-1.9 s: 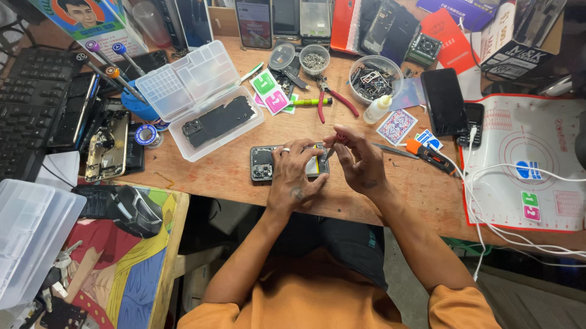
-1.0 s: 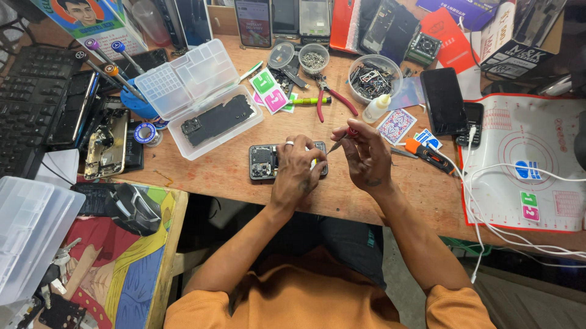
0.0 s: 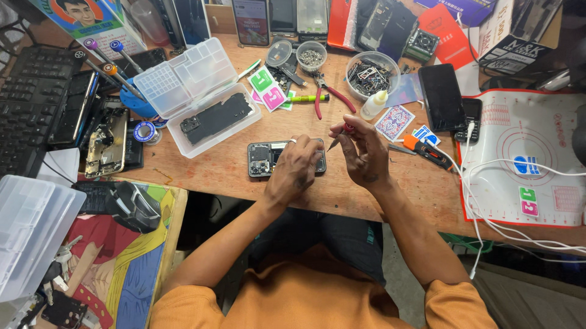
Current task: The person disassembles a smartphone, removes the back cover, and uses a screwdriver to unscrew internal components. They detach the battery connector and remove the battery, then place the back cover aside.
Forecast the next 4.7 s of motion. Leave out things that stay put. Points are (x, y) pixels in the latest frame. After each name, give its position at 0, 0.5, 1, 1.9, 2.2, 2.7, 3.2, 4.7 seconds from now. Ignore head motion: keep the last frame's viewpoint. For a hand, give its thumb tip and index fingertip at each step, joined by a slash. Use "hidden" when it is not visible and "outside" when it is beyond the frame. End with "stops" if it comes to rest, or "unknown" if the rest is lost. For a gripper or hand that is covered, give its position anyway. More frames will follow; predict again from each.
red-capped precision screwdriver: (338, 138) (339, 138) (337, 140) (333, 140) (335, 139) (333, 139) (341, 137) (326, 143)
left hand: (319, 155)/(321, 148) (322, 159)/(319, 157) (322, 161)/(319, 154) (317, 166)/(320, 157) (320, 161)/(318, 158) (324, 160)/(324, 153) (244, 98)/(242, 99) (312, 170)/(313, 134)
right hand: (340, 138)/(346, 118) (339, 139)/(346, 119) (338, 140)/(345, 119) (333, 140)/(336, 120) (334, 140)/(340, 120) (333, 140)/(337, 121) (340, 139)/(345, 120) (324, 152)/(330, 134)

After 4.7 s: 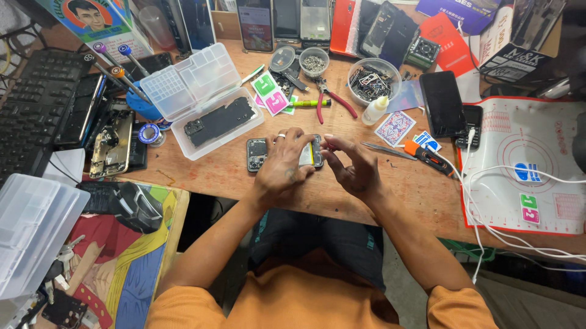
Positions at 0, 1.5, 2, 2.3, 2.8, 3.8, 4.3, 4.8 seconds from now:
left hand: (312, 172)/(313, 137) (323, 170)/(319, 154) (322, 169)/(318, 156) stops
right hand: (323, 154)/(330, 137) (321, 163)/(325, 138) (324, 153)/(328, 134) (325, 150)/(328, 128) (332, 147)/(338, 126) (329, 149)/(335, 128) (328, 150)/(333, 129) (321, 158)/(326, 136)

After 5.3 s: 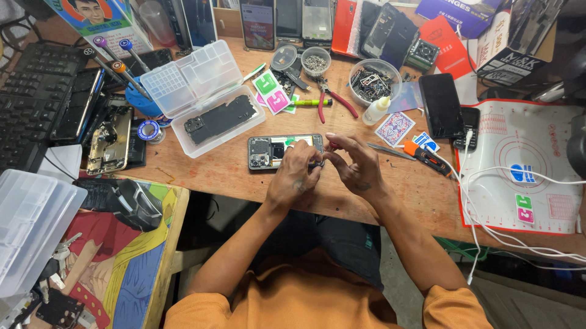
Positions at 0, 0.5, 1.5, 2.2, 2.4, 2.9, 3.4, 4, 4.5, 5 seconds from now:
left hand: (320, 169)/(319, 157) (321, 163)/(317, 164) (320, 166)/(320, 158) (322, 163)/(320, 161) (317, 147)/(312, 149) (241, 102)/(237, 104) (239, 108)/(238, 107) (314, 177)/(316, 156) (314, 169)/(315, 152) (313, 167)/(315, 151)
right hand: (324, 156)/(329, 133) (334, 150)/(343, 124) (330, 151)/(337, 127) (331, 150)/(336, 127) (331, 150)/(337, 127) (331, 150)/(338, 126) (331, 150)/(337, 126) (326, 155)/(334, 131) (319, 156)/(325, 135) (318, 160)/(318, 143)

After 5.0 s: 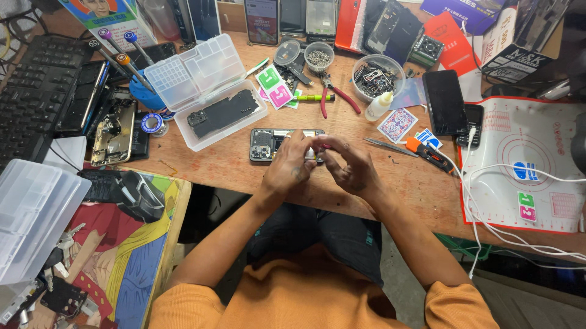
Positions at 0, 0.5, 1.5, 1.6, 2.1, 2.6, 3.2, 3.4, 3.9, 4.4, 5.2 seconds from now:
red-capped precision screwdriver: (320, 150) (326, 151) (329, 147) (328, 148) (330, 147) (329, 150) (344, 138) (342, 139) (337, 144) stops
left hand: (316, 163)/(317, 146) (318, 164)/(318, 151) (320, 164)/(319, 153) (321, 165)/(318, 156) (322, 161)/(320, 156) (324, 161)/(318, 158) (321, 161)/(316, 158) (320, 162)/(316, 159) (320, 161)/(317, 155) (314, 149)/(308, 149) (260, 109)/(256, 106)
right hand: (321, 156)/(320, 139) (324, 151)/(326, 135) (329, 147)/(333, 123) (323, 160)/(331, 132) (330, 148)/(333, 126) (325, 155)/(328, 135) (345, 142)/(354, 120) (341, 143)/(350, 121) (335, 147)/(342, 127) stops

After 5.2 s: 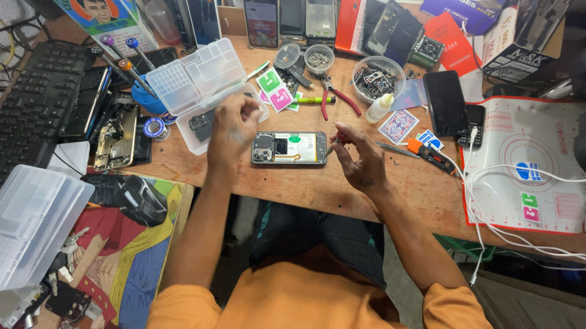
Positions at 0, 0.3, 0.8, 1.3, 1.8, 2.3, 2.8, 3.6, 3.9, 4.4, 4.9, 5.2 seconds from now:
opened smartphone with black screen: (289, 148) (288, 148) (286, 146) (287, 149) (296, 140) (301, 132) (306, 135) (315, 132) (319, 133) (321, 140) (316, 138) (307, 139)
red-capped precision screwdriver: (336, 142) (341, 132) (340, 136) (356, 127) stops
left hand: (259, 111)/(256, 109) (253, 143)/(253, 137) (246, 152)/(246, 136) (254, 148)/(249, 139) (242, 129)/(258, 115) (287, 129)/(290, 129) (301, 133)/(296, 136) (293, 126)/(293, 124) (295, 137)/(300, 139) (296, 148)/(297, 149) (284, 143)/(289, 142) (294, 145)/(295, 150)
right hand: (333, 146)/(340, 124) (340, 135)/(341, 121) (336, 139)/(333, 127) (301, 172)/(307, 127) (311, 168)/(314, 129) (331, 140)/(310, 147) (305, 171)/(319, 116) (312, 170)/(321, 114) (315, 168)/(325, 108) (329, 167)/(322, 113) (318, 164)/(321, 113) (305, 173)/(322, 114)

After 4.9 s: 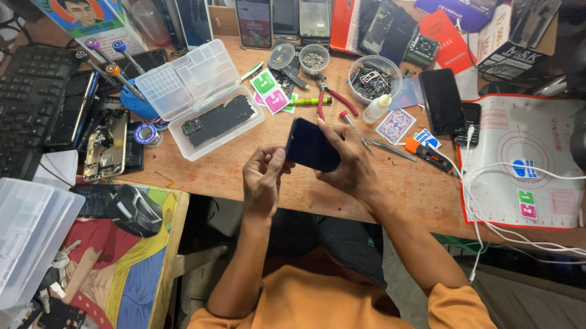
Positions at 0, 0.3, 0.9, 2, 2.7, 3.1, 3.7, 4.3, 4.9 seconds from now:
opened smartphone with black screen: (314, 145) (305, 146) (293, 153) (297, 159) (296, 163) (305, 162) (304, 159) (297, 156) (292, 152)
red-capped precision screwdriver: (356, 131) (356, 131) (356, 131) (335, 138) (344, 136) stops
metal tweezers: (390, 149) (390, 149) (390, 149) (381, 147) (375, 148) (395, 150) stops
left hand: (282, 153)/(288, 152) (293, 154)/(293, 158) (314, 167)/(283, 136) (323, 183)/(310, 135) (321, 182)/(313, 144) (335, 164)/(328, 134) (334, 163)/(324, 129) (331, 174)/(313, 135) (319, 168)/(299, 126)
right hand: (317, 171)/(319, 120) (304, 182)/(320, 122) (313, 180)/(302, 151) (346, 144)/(344, 136) (377, 147)/(379, 140) (411, 144)/(411, 132) (395, 140)/(400, 139) (346, 142)/(346, 136) (344, 150)/(342, 147)

